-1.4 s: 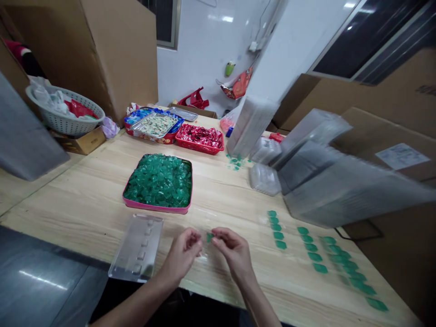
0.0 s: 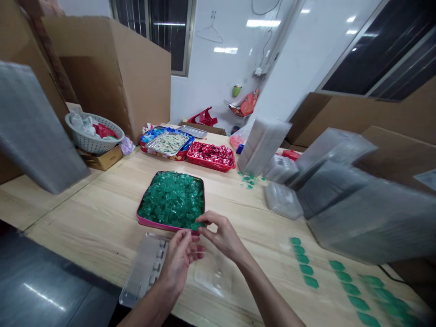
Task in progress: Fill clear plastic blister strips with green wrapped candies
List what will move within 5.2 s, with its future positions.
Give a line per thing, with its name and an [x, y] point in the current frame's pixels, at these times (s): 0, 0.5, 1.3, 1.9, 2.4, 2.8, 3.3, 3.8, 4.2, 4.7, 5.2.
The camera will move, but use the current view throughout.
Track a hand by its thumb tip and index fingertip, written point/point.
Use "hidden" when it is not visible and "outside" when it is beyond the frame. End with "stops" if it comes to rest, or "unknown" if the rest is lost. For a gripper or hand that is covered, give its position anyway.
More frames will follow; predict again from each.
green wrapped candy: [202, 223] [212, 259] [226, 270] stops
green wrapped candy: hidden [204, 261] [218, 275] [230, 286] [232, 298] [237, 306] [234, 307] [235, 311] [236, 312] [235, 316] [235, 316]
left hand: [195, 232]/[194, 234] [206, 259]/[203, 253] [224, 281]/[218, 271] [236, 292]/[231, 281] [239, 301]/[236, 294] [240, 304]/[234, 298] [238, 301]/[231, 300] [237, 302]/[232, 305] [236, 302]/[233, 307] [238, 307]/[233, 311] [237, 306]/[233, 309]
right hand: [199, 228]/[194, 223] [215, 260]/[211, 251] [233, 281]/[229, 268] [234, 294]/[232, 287] [238, 300]/[236, 300] [247, 301]/[240, 305] [239, 319]/[236, 314] [244, 322]/[239, 313] outside/[242, 318] [242, 322]/[241, 320] [240, 321]/[239, 319]

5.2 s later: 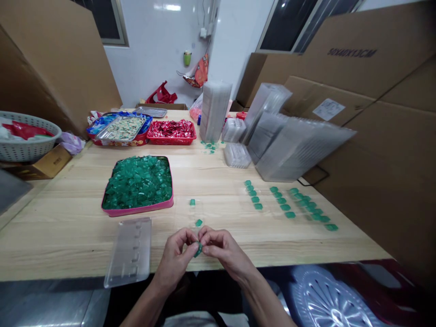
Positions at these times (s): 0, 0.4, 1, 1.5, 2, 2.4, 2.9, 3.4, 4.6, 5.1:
green wrapped candy: [199, 250] [199, 251] [198, 249] [203, 195] hidden hidden hidden hidden hidden hidden
green wrapped candy: hidden hidden hidden hidden hidden [168, 201] [198, 215] [191, 211] stops
left hand: [200, 243]/[198, 246] [197, 246]/[198, 248] [199, 244]/[196, 248] [179, 224]/[180, 220] [165, 219]/[167, 221] [163, 213]/[166, 217] [192, 231]/[192, 230] [192, 233]/[192, 232] [192, 234]/[197, 231] [187, 237]/[191, 237]
right hand: [202, 251]/[202, 250] [203, 253]/[201, 253] [201, 252]/[202, 251] [203, 192]/[208, 192] [166, 191]/[160, 191] [168, 202]/[166, 199] [200, 218]/[198, 216] [200, 216]/[193, 215] [197, 221]/[196, 217] [196, 219]/[192, 228]

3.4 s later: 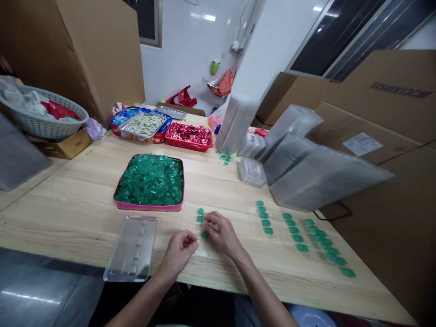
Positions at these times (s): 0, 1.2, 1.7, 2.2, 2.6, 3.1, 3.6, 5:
green wrapped candy: [204, 235] [204, 229] [201, 228] stops
green wrapped candy: hidden hidden hidden hidden [180, 201] [188, 232] [197, 243] [198, 234]
left hand: [199, 243]/[199, 242] [200, 245]/[206, 243] [193, 246]/[196, 246] [193, 246]/[197, 245] [180, 219]/[184, 221] [188, 230]/[188, 228] [197, 245]/[195, 242] [189, 236]/[192, 233]
right hand: [209, 227]/[202, 224] [206, 232]/[205, 227] [204, 229]/[198, 237] [180, 198]/[177, 196] [183, 202]/[180, 201] [193, 234]/[191, 233] [198, 246]/[201, 243] [196, 217]/[189, 213]

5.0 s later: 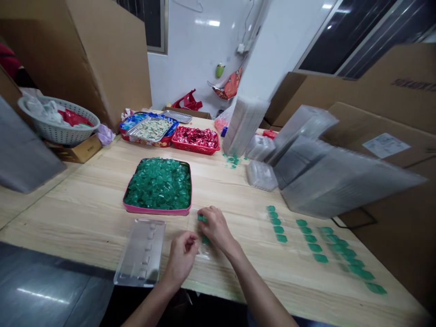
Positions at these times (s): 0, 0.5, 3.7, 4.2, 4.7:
clear plastic blister strip: [204, 237] [207, 237] [314, 233] [312, 241] [312, 241]
green wrapped candy: [202, 218] [210, 256] hidden hidden hidden
left hand: [197, 242]/[200, 238] [204, 250]/[207, 251] unknown
right hand: [204, 222]/[197, 218] [209, 251]/[209, 255] [315, 245]/[334, 234] [274, 238]/[281, 228] [143, 282]/[142, 278]

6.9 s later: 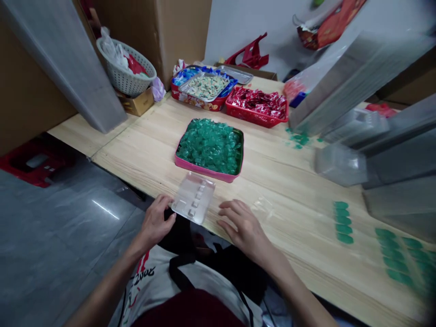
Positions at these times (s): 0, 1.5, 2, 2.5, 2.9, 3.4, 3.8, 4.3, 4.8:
clear plastic blister strip: [259, 213] [259, 213] [259, 213] [271, 209] [303, 208] stops
clear plastic blister strip: [193, 197] [198, 190] [194, 191] [237, 206] [240, 213] [234, 206] [234, 207] [243, 213] [240, 215]
left hand: [172, 213]/[177, 204] [177, 196]/[177, 191] [172, 195]/[175, 190] [226, 217]/[233, 208] [253, 243]/[256, 222] [241, 220]/[243, 214] [248, 247]/[250, 221] [248, 242]/[251, 222] [244, 239]/[248, 224]
right hand: [219, 218]/[216, 218] [190, 214]/[191, 212] [189, 213]/[186, 214] [299, 202]/[297, 207] [300, 211]/[292, 210] [264, 184]/[259, 184] [240, 160]/[231, 159] [258, 196]/[256, 193] [257, 199]/[250, 196]

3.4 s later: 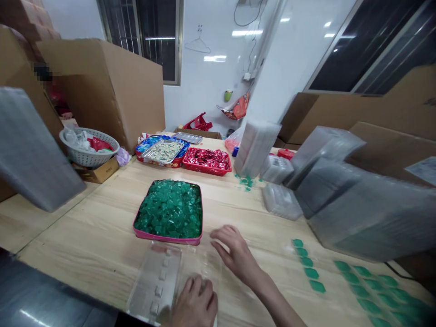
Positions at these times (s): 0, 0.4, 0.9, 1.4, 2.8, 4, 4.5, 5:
clear plastic blister strip: [203, 282] [204, 284] [210, 294] [209, 297] [196, 277] [201, 301] stops
green wrapped candy: hidden hidden [222, 261] [218, 267] [203, 253] [206, 261] stops
green wrapped candy: hidden hidden hidden hidden hidden [199, 245] [204, 259] [205, 261]
green wrapped candy: hidden hidden hidden hidden hidden [195, 250] [197, 266] [193, 270]
left hand: [213, 304]/[213, 293] outside/[223, 302] outside/[220, 307] outside/[219, 311] [210, 294]/[207, 278] [197, 253]/[199, 240] [200, 256]/[202, 256] [196, 269]/[189, 265]
right hand: [220, 250]/[215, 251] [198, 222]/[190, 221] [220, 264]/[218, 261] [220, 268]/[213, 265] [208, 252]/[201, 251] [201, 250]/[200, 238] [209, 261]/[208, 250] [209, 265]/[210, 260]

